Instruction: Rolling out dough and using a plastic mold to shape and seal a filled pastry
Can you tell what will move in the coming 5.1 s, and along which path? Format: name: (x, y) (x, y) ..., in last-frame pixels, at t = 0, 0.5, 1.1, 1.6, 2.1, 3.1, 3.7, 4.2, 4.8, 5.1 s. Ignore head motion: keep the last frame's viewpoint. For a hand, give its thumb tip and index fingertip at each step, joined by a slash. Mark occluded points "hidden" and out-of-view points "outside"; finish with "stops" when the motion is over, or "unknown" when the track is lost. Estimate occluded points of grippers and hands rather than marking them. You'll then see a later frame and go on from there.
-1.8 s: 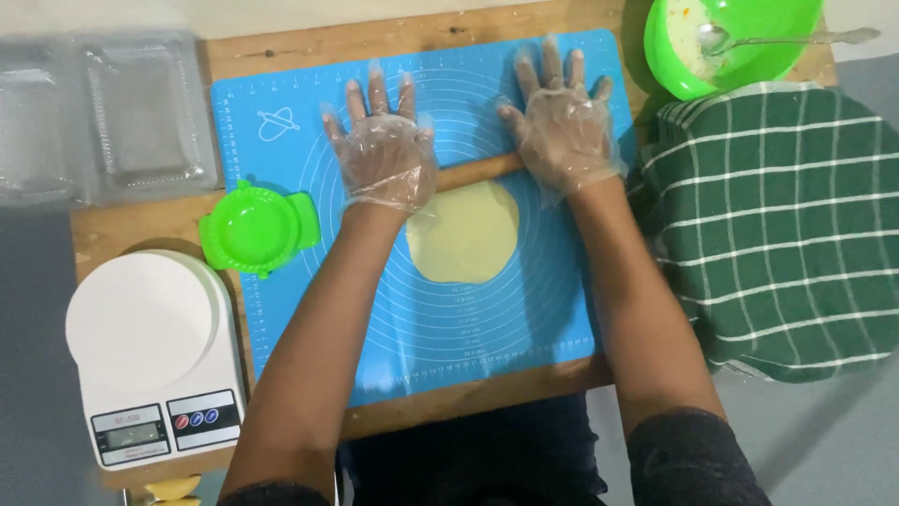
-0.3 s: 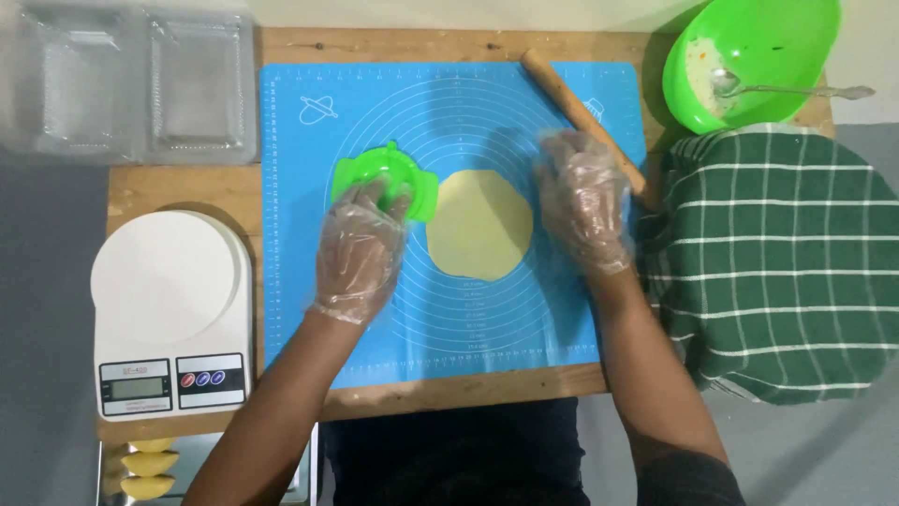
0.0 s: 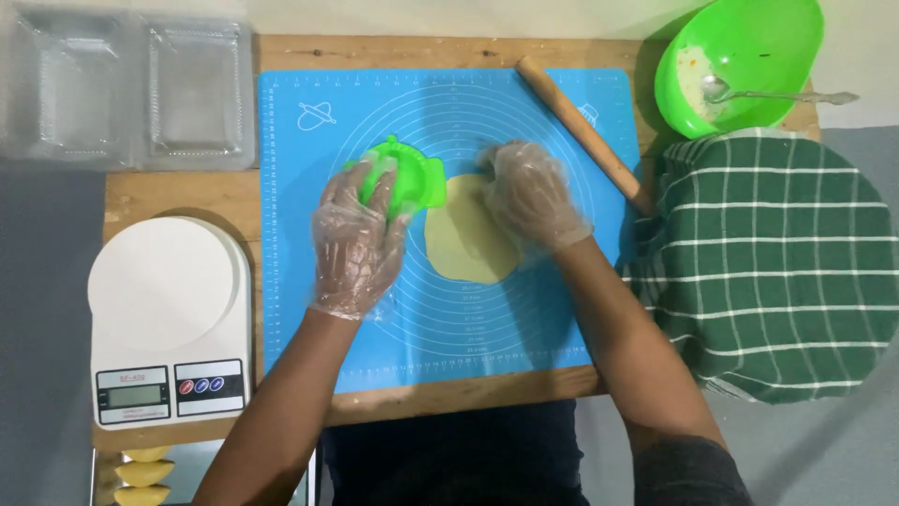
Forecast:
green plastic pastry mold: (399, 179) (393, 178) (387, 169) (387, 166) (416, 181) (445, 191) stops
flat round dough sheet: (472, 231) (468, 229) (466, 232) (467, 235) (468, 257) (472, 206) (477, 240) (482, 246) (448, 193) (442, 189)
left hand: (411, 209)/(394, 170) (407, 229)/(369, 155) (398, 215)/(356, 148) (399, 213)/(355, 150) (426, 229)/(385, 171) (460, 190)/(446, 179) (452, 203)/(451, 198) (442, 221)/(448, 211) (413, 159)/(415, 148) (412, 160)/(414, 156)
right hand: (480, 179)/(490, 174) (471, 172)/(481, 168) (468, 183)/(475, 179) (479, 203)/(481, 185) (494, 234)/(480, 219) (512, 202)/(520, 184) (487, 232)/(496, 193) (499, 221)/(512, 193) (455, 159)/(456, 149) (457, 154)/(452, 147)

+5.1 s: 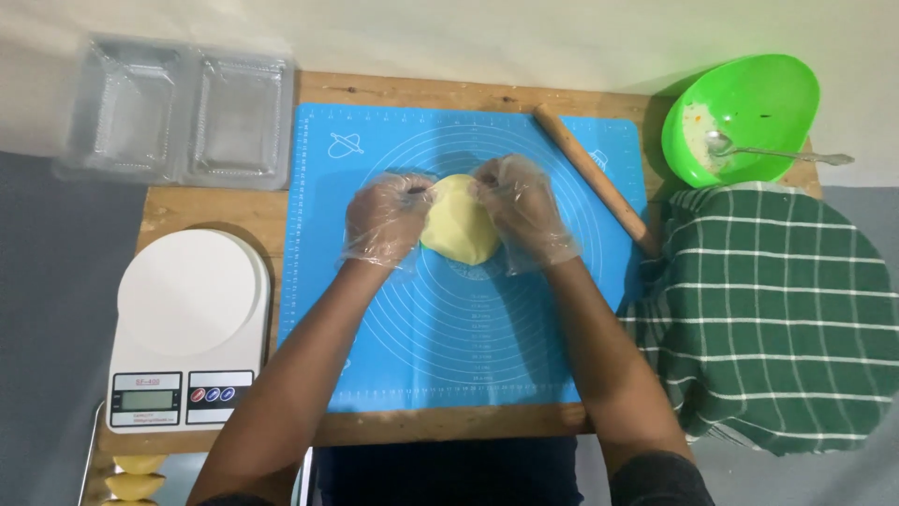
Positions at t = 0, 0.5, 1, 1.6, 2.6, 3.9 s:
green plastic pastry mold: (424, 243) (424, 243) (462, 228) (475, 223) (470, 195) (455, 200)
flat round dough sheet: (459, 219) (465, 219) (464, 223) (475, 221) (474, 193) (461, 201)
left hand: (432, 192)/(434, 188) (436, 184)/(434, 179) (432, 269)/(429, 178) (460, 269)/(440, 181) (429, 147)/(475, 156) (389, 158)/(456, 155)
right hand: (474, 189)/(469, 181) (505, 171)/(504, 179) (508, 209)/(507, 198) (505, 222)/(511, 180) (495, 236)/(505, 201) (444, 252)/(457, 226)

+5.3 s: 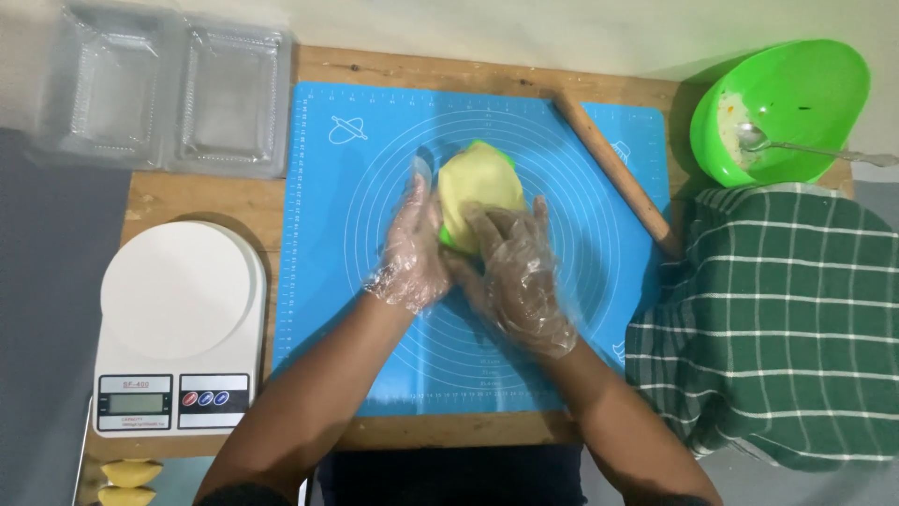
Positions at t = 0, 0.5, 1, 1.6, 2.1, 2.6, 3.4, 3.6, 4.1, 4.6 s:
left hand: (418, 135)/(466, 153) (420, 160)/(472, 178) (408, 148)/(472, 147) (422, 146)/(469, 149) (392, 147)/(466, 149) (400, 148)/(467, 144) (433, 150)/(473, 162) (439, 152)/(470, 162) (416, 162)/(482, 174) (407, 164)/(474, 168)
right hand: (444, 268)/(466, 208) (439, 269)/(453, 215) (460, 256)/(447, 218) (452, 254)/(459, 222) (446, 259)/(458, 222) (442, 255)/(454, 220) (457, 257)/(472, 217) (462, 258)/(474, 224) (458, 252)/(469, 226) (447, 260)/(464, 224)

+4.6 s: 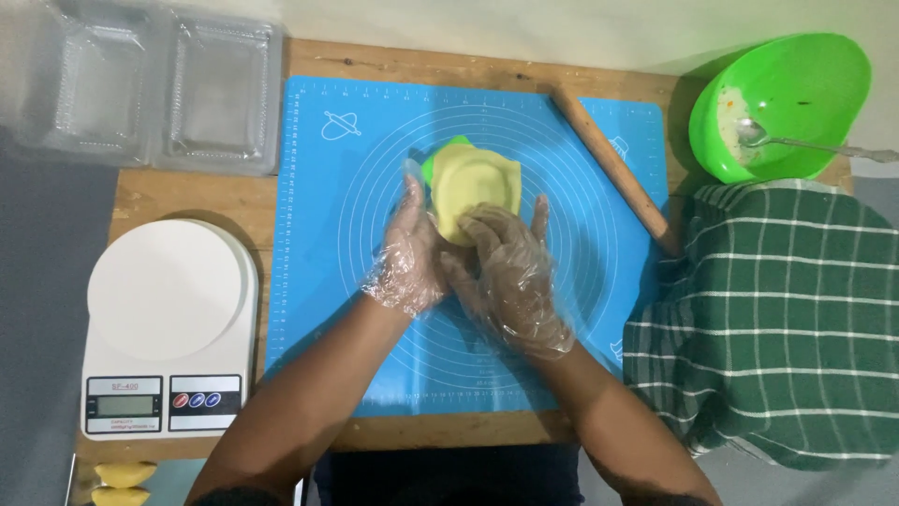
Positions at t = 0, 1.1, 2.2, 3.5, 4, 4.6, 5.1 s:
left hand: (403, 160)/(472, 164) (413, 142)/(476, 152) (404, 140)/(469, 161) (382, 145)/(456, 143) (393, 154)/(461, 149) (406, 169)/(462, 157) (411, 166)/(470, 171)

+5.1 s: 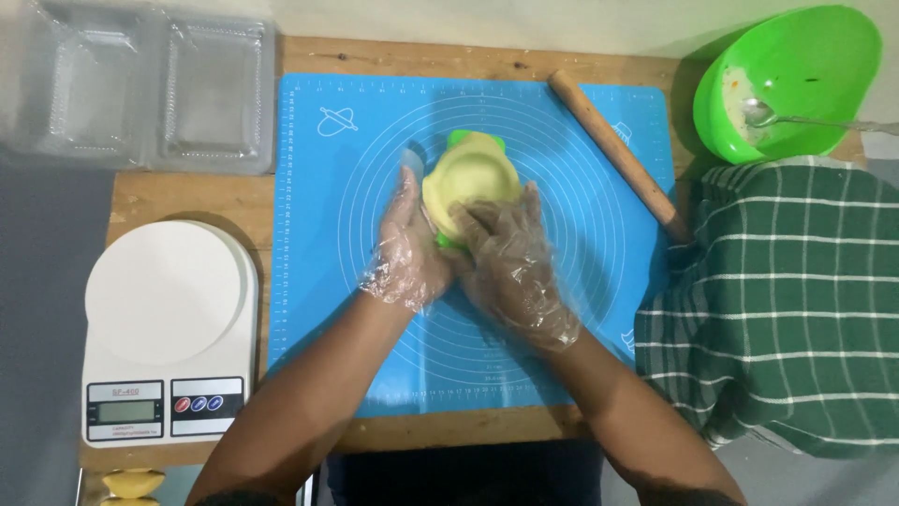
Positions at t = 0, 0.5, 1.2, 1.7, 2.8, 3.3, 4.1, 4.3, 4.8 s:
green plastic pastry mold: (471, 190) (467, 189) (446, 194) (456, 195) (468, 197) (467, 195) (473, 194) (474, 194) (459, 194)
flat round dough sheet: (472, 186) (469, 189) (450, 194) (458, 192) (471, 192) (467, 195) (474, 195) (477, 193) (460, 194)
left hand: (407, 156)/(468, 160) (408, 143)/(471, 156) (376, 126)/(446, 130) (387, 140)/(428, 132) (413, 160)/(453, 129) (421, 158)/(463, 159) (444, 156)/(481, 155) (434, 157)/(460, 155) (426, 147)/(440, 138)
right hand: (451, 253)/(455, 208) (451, 246)/(452, 208) (434, 251)/(442, 222) (440, 248)/(458, 209) (441, 261)/(455, 211) (436, 252)/(458, 200) (442, 253)/(462, 191) (432, 266)/(451, 191) (461, 246)/(459, 217)

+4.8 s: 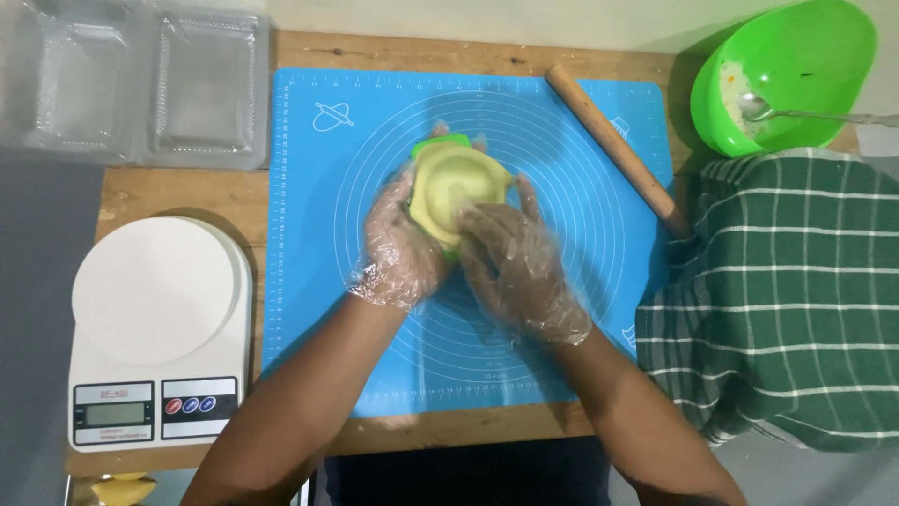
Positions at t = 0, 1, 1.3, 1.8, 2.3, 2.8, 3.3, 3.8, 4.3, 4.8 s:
green plastic pastry mold: (458, 194) (453, 200) (457, 209) (452, 208) (457, 213) (464, 229) (485, 230) (512, 218) (507, 196) (666, 146)
flat round dough sheet: (459, 194) (454, 200) (459, 209) (452, 208) (457, 216) (463, 225) (484, 226) (509, 213) (504, 191) (667, 139)
metal spoon: (816, 114) (816, 114) (816, 114) (816, 114) (816, 114) (816, 114) (768, 115) (767, 82) (852, 44) outside
spoonful of shredded white filling: hidden hidden hidden hidden hidden hidden hidden hidden (825, 48) (863, 39)
left hand: (424, 146)/(438, 137) (428, 147)/(447, 135) (398, 164)/(444, 132) (401, 163)/(444, 145) (396, 168)/(449, 150) (406, 170)/(463, 157) (433, 169)/(492, 148) (467, 153)/(518, 137) (448, 119)/(512, 110) (621, 68)/(676, 69)
right hand: (461, 247)/(459, 217) (435, 279)/(445, 222) (453, 259)/(443, 224) (452, 273)/(453, 221) (457, 273)/(465, 248) (797, 86)/(783, 66) (816, 114)/(815, 117) (781, 109)/(769, 85) (826, 37)/(860, 96) (884, 25)/outside

